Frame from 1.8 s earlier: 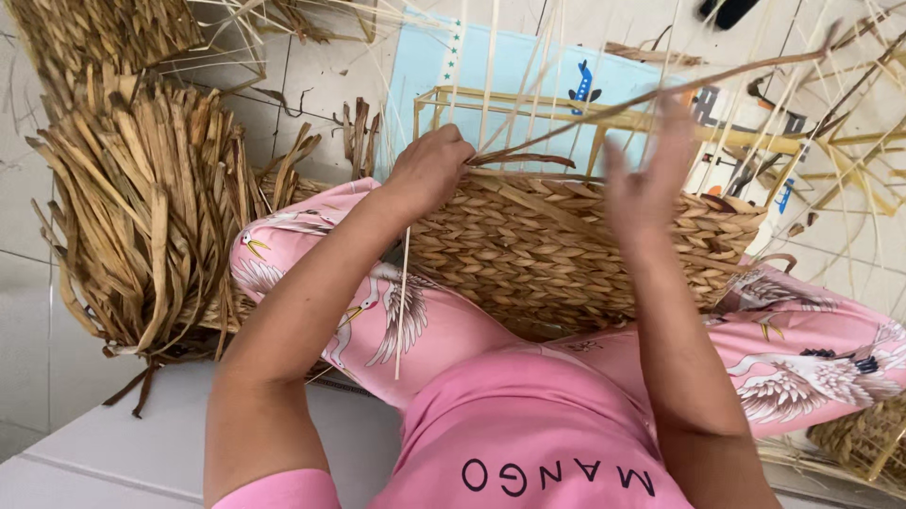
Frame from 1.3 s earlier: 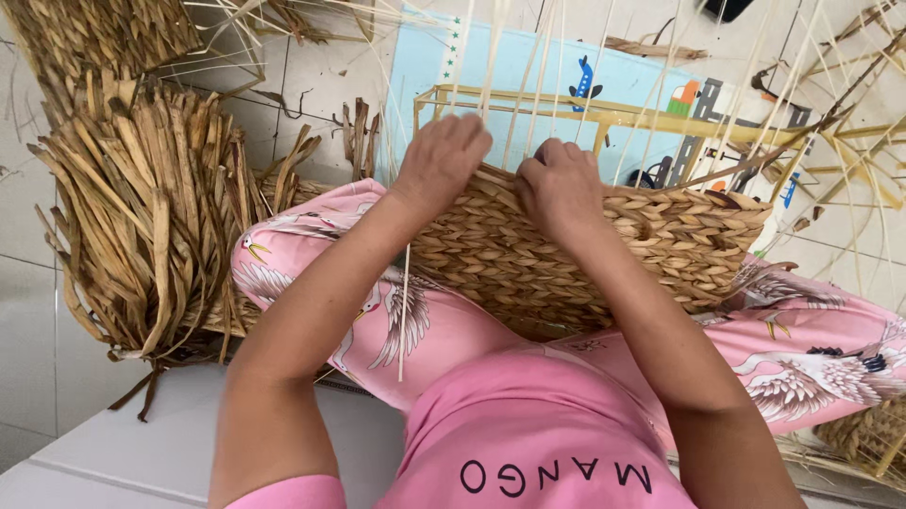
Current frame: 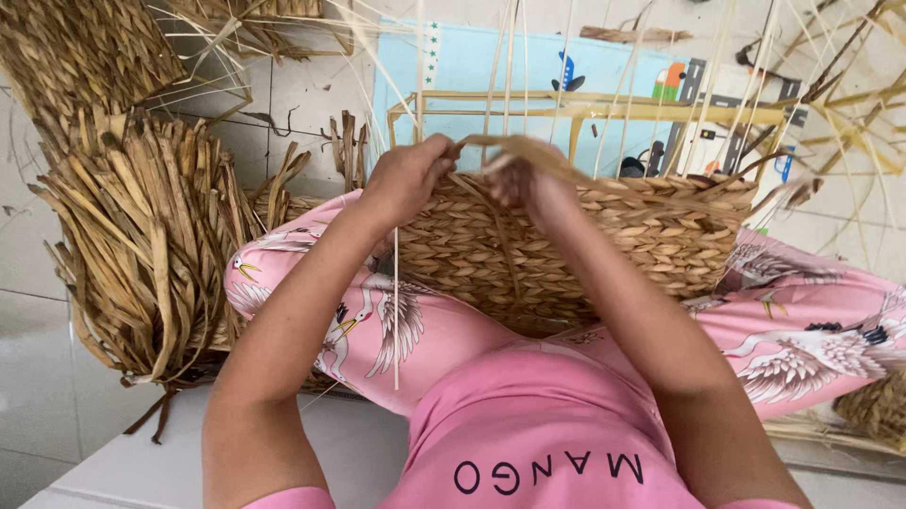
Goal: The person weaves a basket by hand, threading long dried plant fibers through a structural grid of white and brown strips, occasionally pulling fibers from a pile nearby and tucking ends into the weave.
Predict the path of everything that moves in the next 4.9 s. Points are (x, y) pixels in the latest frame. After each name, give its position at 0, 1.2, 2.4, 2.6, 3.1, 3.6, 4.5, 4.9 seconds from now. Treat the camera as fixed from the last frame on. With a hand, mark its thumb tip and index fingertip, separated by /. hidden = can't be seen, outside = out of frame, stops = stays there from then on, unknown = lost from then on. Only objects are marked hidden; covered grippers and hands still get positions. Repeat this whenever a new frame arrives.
partly woven basket with white stakes: (566, 233) (564, 236) (566, 235) (564, 233) (561, 233) (561, 231) (550, 227) (544, 229)
long dried brown fiber strand: (545, 156) (522, 250) (633, 224) (513, 180) (527, 194) (555, 195) (647, 136) (688, 154)
left hand: (451, 164)/(450, 157) (466, 188)/(482, 166) (476, 170)/(474, 171) (477, 156)/(481, 143) (490, 162)/(492, 158) (482, 160)/(484, 147) (475, 170)/(481, 162) (485, 170)/(478, 169)
right hand: (513, 138)/(493, 157) (501, 200)/(515, 197) (525, 174)/(535, 150) (525, 181)/(529, 176) (540, 165)/(524, 162) (505, 171)/(513, 164) (771, 140)/(757, 98) (558, 191)/(564, 190)

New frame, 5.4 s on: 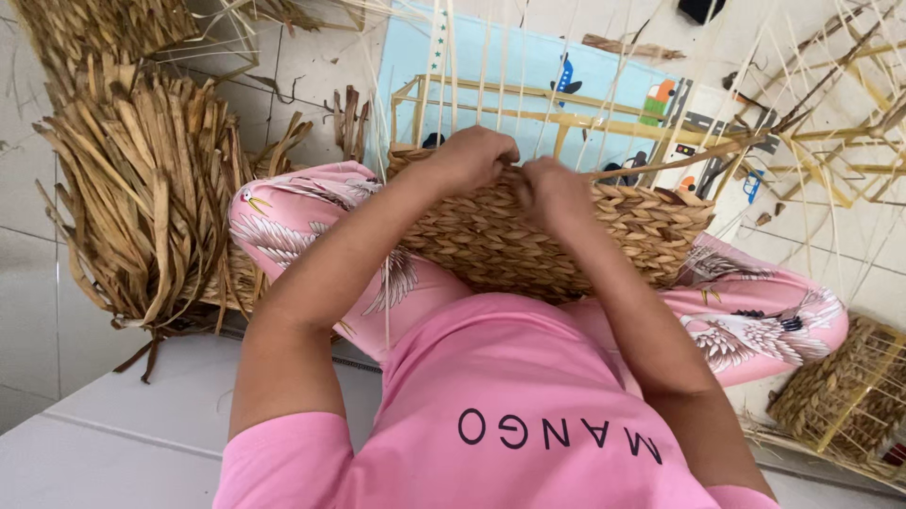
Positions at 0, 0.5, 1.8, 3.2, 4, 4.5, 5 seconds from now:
long dried brown fiber strand: (679, 161) (606, 141) (542, 194) (552, 201) (689, 221) (645, 190) (627, 191)
left hand: (498, 166)/(511, 161) (510, 169)/(508, 161) (477, 148)/(483, 140) (496, 180)/(512, 179) (500, 161)/(507, 151) (516, 181)/(510, 189) (513, 183)/(509, 190)
right hand: (519, 185)/(525, 181) (545, 161)/(531, 162) (567, 213)/(571, 203) (587, 194)/(573, 175) outside (561, 214)/(567, 181) (534, 194)/(530, 178)

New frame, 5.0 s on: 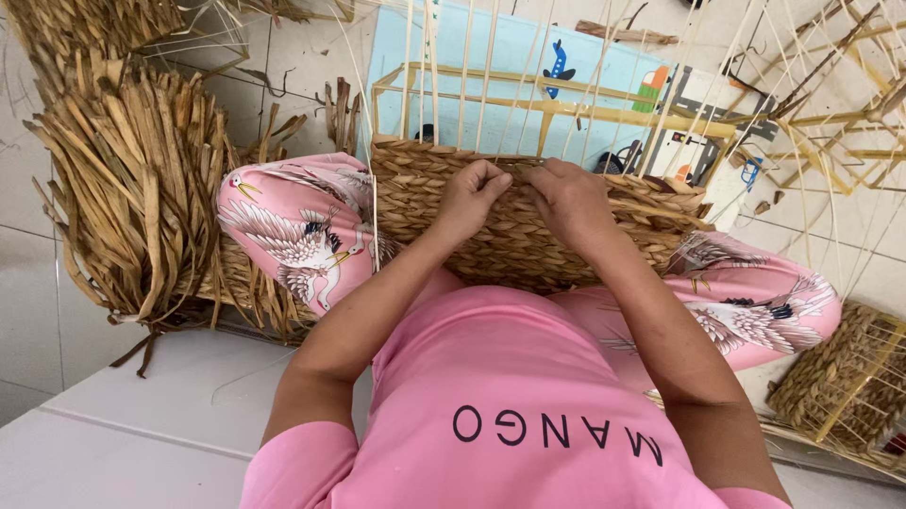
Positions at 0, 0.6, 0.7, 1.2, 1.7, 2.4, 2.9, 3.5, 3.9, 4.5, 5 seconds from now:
long dried brown fiber strand: (623, 184) (631, 191) (630, 191) (634, 185) (594, 135) (569, 141) (597, 155) (566, 176) (663, 165) (586, 99) (570, 56)
left hand: (508, 178)/(504, 186) (488, 180)/(486, 178) (488, 185)/(487, 182) (505, 156)/(515, 147) (511, 177)/(515, 167) (522, 151)/(520, 149) (513, 163)/(518, 161) (532, 148)/(531, 140) (533, 163)/(529, 153) (534, 169)/(540, 147) (537, 160)/(540, 162)
right hand: (529, 189)/(524, 173) (514, 171)/(516, 151) (496, 176)/(502, 152) (536, 207)/(544, 189) (627, 124)/(645, 123) (573, 152)/(541, 163) (634, 163)/(662, 131) (576, 186)/(584, 180) (571, 150)/(574, 146) (579, 140)/(581, 138) (567, 143)/(570, 134)

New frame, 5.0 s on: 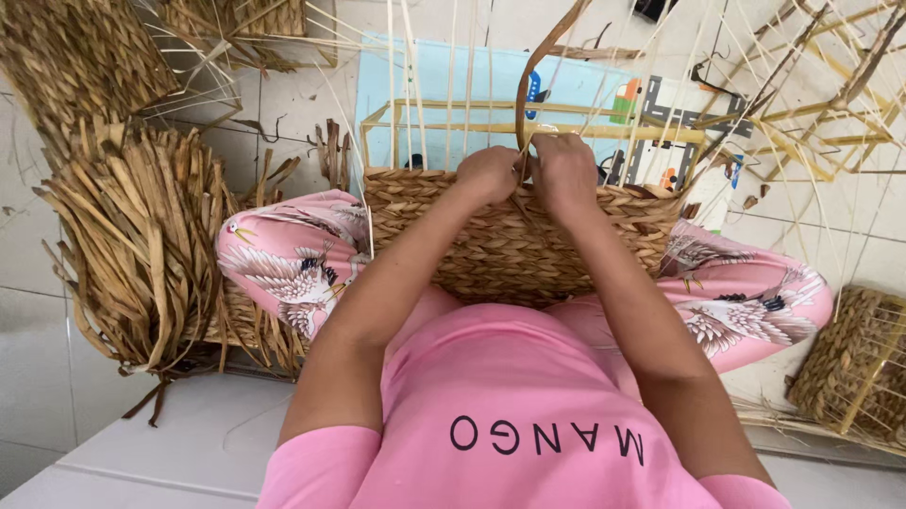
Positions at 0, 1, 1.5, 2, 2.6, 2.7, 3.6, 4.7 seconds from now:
long dried brown fiber strand: (527, 78) (515, 90) (510, 139) (554, 166) (563, 156) (562, 155) (680, 202) (654, 145)
left hand: (510, 177)/(513, 178) (512, 177)/(516, 158) (511, 175)/(509, 159) (505, 182)/(508, 141) (506, 181)/(503, 169) (505, 180)/(502, 165) (512, 175)/(520, 169) (525, 185)/(530, 174)
right hand: (534, 158)/(536, 149) (550, 202)/(546, 201) (588, 199)/(599, 199) (637, 201)/(652, 197) (670, 201)/(688, 197) (691, 190)/(705, 206) (536, 214)/(549, 209) (586, 129)/(588, 136)

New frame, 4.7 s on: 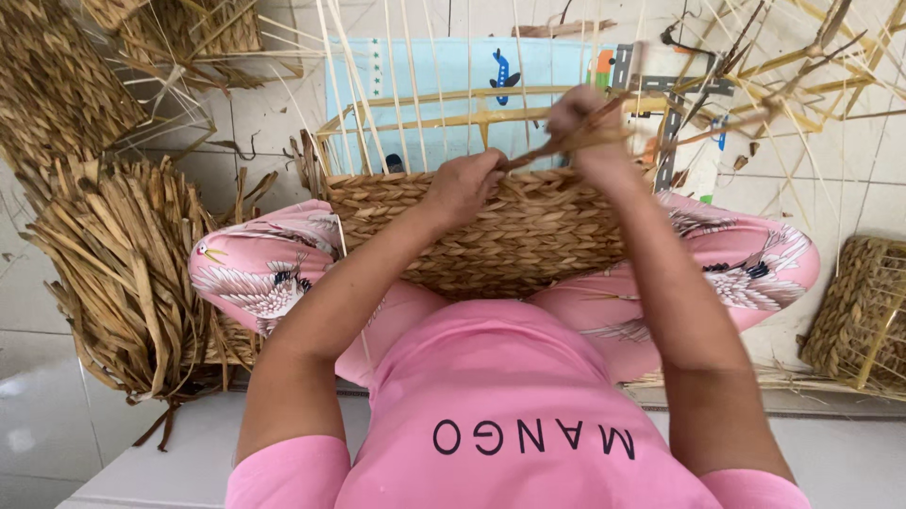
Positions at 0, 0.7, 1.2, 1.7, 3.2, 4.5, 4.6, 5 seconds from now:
long dried brown fiber strand: (623, 120) (636, 124) (646, 168) (660, 187) (570, 170) (581, 191) (559, 145) (593, 204)
left hand: (499, 176)/(503, 165) (512, 164)/(509, 165) (507, 169)/(504, 169) (502, 174)/(521, 158) (521, 168)/(516, 171) (538, 173)/(534, 162) (532, 161)/(527, 158) (533, 164)/(533, 161)
right hand: (552, 112)/(555, 119) (573, 175)/(540, 185) (532, 174)/(532, 158) (529, 195)/(544, 182) (592, 172)/(597, 134) (544, 152)/(541, 152) (567, 158)/(561, 158) (707, 133)/(744, 93)

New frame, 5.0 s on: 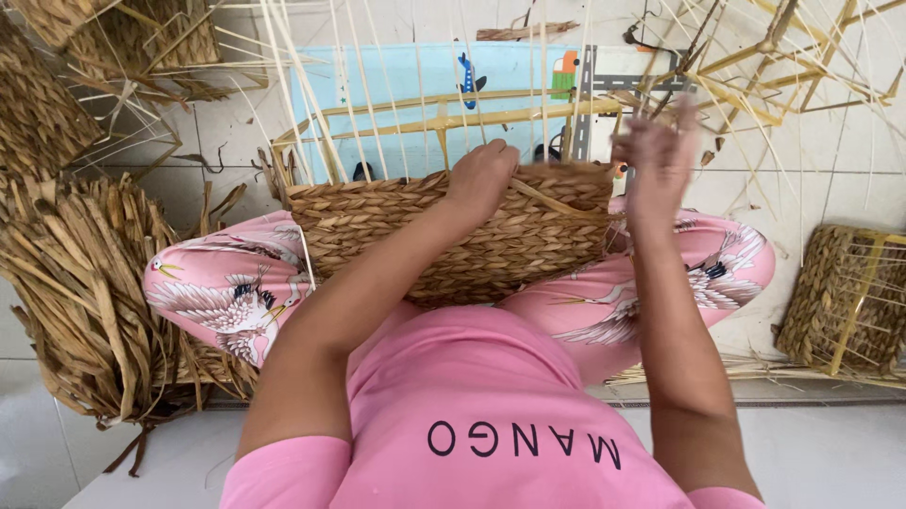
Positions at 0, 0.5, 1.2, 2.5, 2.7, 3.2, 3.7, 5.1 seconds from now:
long dried brown fiber strand: (566, 206) (638, 148) (565, 188) (639, 141) (567, 180) (597, 116) (587, 167) (608, 171)
left hand: (506, 170)/(505, 167) (507, 160)/(502, 135) (524, 171)/(522, 165) (536, 182)/(540, 165) (538, 169)/(541, 165) (538, 167)/(532, 159) (540, 162)/(535, 160) (545, 164)/(534, 167)
right hand: (666, 133)/(699, 93) (545, 180)/(545, 170) (541, 166)/(536, 150) (567, 178)/(578, 174) (589, 182)/(575, 190) (552, 182)/(551, 176) (606, 156)/(667, 102) (588, 430)/(579, 400)

